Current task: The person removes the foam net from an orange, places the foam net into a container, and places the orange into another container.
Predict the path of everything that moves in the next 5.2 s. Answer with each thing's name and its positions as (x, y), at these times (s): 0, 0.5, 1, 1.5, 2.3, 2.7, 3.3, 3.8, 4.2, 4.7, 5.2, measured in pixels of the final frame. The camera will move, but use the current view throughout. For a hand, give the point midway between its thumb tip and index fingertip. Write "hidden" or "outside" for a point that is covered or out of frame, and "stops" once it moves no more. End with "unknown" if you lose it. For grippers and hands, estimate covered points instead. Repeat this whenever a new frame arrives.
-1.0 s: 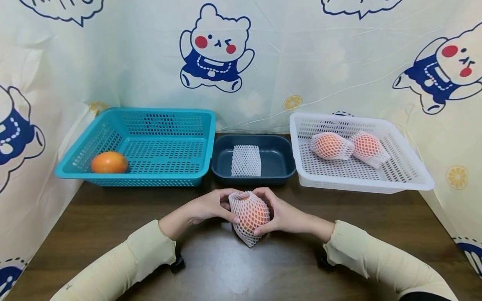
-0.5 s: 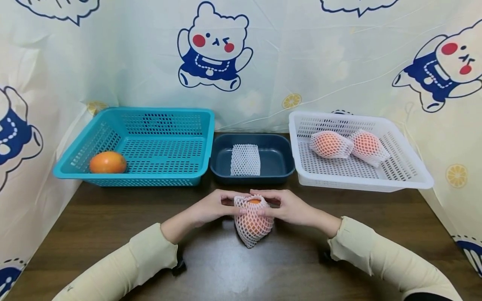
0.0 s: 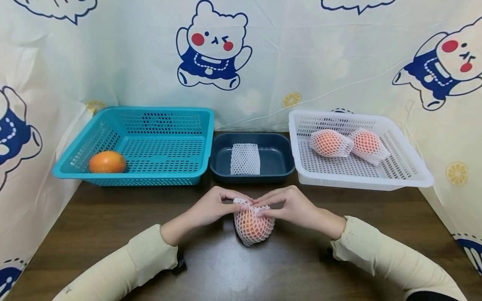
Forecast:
orange: (254, 223) (249, 222) (249, 223) (250, 227) (250, 224) (253, 225) (248, 226) (245, 229) (244, 228) stops
left hand: (243, 205) (241, 199) (246, 211) (245, 221) (240, 210) (248, 215) (239, 209) (251, 220) (248, 215) (242, 211) (244, 209)
right hand: (250, 212) (249, 212) (249, 219) (256, 220) (249, 214) (256, 213) (251, 216) (253, 217) (248, 214) (244, 214) (250, 213)

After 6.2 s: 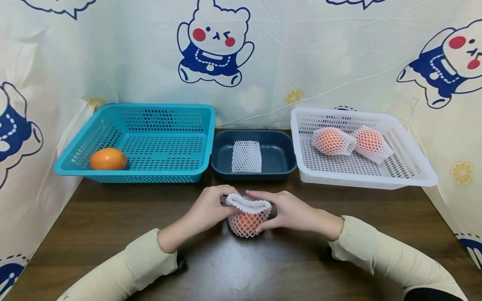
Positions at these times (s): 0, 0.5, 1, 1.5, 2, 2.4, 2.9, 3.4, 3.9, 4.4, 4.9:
orange: (246, 220) (242, 221) (242, 219) (244, 225) (245, 224) (244, 224) (244, 224) (244, 225) (244, 225) (244, 223) (238, 210)
white foam net: (248, 215) (244, 208) (244, 197) (243, 194) (240, 174) (237, 151) (231, 148) (230, 152) (231, 157) stops
left hand: (234, 206) (236, 200) (235, 198) (242, 217) (242, 223) (243, 222) (242, 222) (242, 222) (243, 223) (241, 220) (235, 206)
right hand: (244, 211) (247, 214) (249, 205) (247, 197) (249, 176) (244, 157) (238, 146) (239, 144) (234, 159) (234, 158) (233, 153)

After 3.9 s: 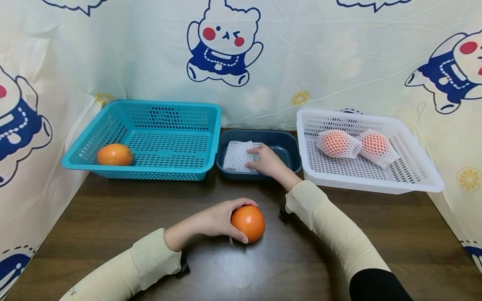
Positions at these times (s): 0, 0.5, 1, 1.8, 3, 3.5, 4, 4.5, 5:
orange: (248, 224) (247, 223) (242, 210) (211, 171) (162, 147) (157, 149) (151, 156) (152, 158) (156, 158)
left hand: (247, 222) (245, 219) (239, 205) (207, 162) (160, 136) (153, 141) (146, 149) (144, 154) (145, 154)
right hand: (239, 158) (239, 158) (238, 152) (220, 148) (206, 148) stops

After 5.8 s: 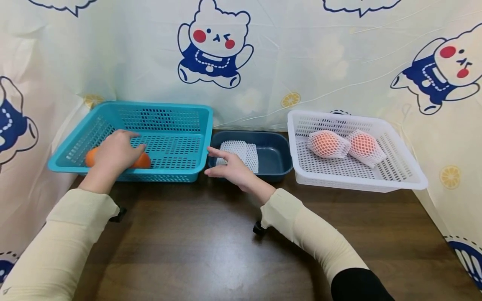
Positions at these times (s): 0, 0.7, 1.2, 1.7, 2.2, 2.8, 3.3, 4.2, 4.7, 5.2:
orange: (325, 144) (325, 144) (325, 144) (325, 144) (325, 144) (325, 144) (327, 147) (327, 155) (328, 155) (329, 151)
white foam net: (328, 145) (328, 145) (328, 145) (328, 145) (328, 145) (328, 145) (327, 147) (326, 155) stops
left hand: (135, 141) (163, 139) (188, 146) (216, 152) (250, 159) (276, 157) (287, 152) stops
right hand: (199, 159) (215, 176) (250, 171) (303, 153) (324, 139) (322, 139) (325, 142) (321, 151) (322, 154) (322, 150)

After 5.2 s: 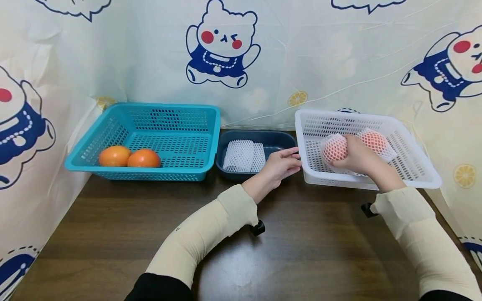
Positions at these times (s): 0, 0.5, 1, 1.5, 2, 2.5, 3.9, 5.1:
orange: (336, 150) (333, 140) (319, 144) (298, 161) (277, 181) (266, 193) (262, 206) (258, 206)
white foam net: (334, 150) (333, 141) (320, 145) (299, 165) (277, 184) (267, 195) (264, 202) (261, 198)
left hand: (295, 155) (291, 152) (282, 148) (262, 160) (253, 173) (253, 186) (251, 191) (248, 196)
right hand: (330, 149) (326, 140) (312, 145) (290, 161) (268, 182) (259, 195) (262, 205) (258, 205)

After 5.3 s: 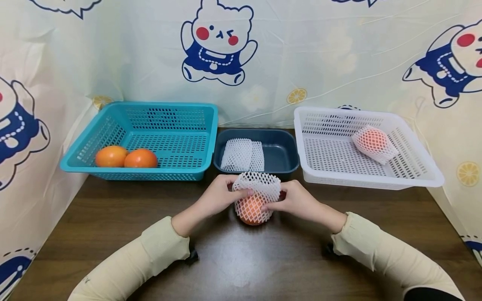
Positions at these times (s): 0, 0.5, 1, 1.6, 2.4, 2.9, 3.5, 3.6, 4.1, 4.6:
white foam net: (255, 196) (257, 190) (259, 187) (265, 165) (266, 144) (262, 144) (260, 146) (260, 147) (260, 146) (262, 150)
left hand: (245, 192) (250, 199) (250, 209) stops
right hand: (257, 204) (257, 197) (255, 194) (259, 171) (261, 144) (262, 141) (248, 158) (248, 159) (253, 159) (255, 161)

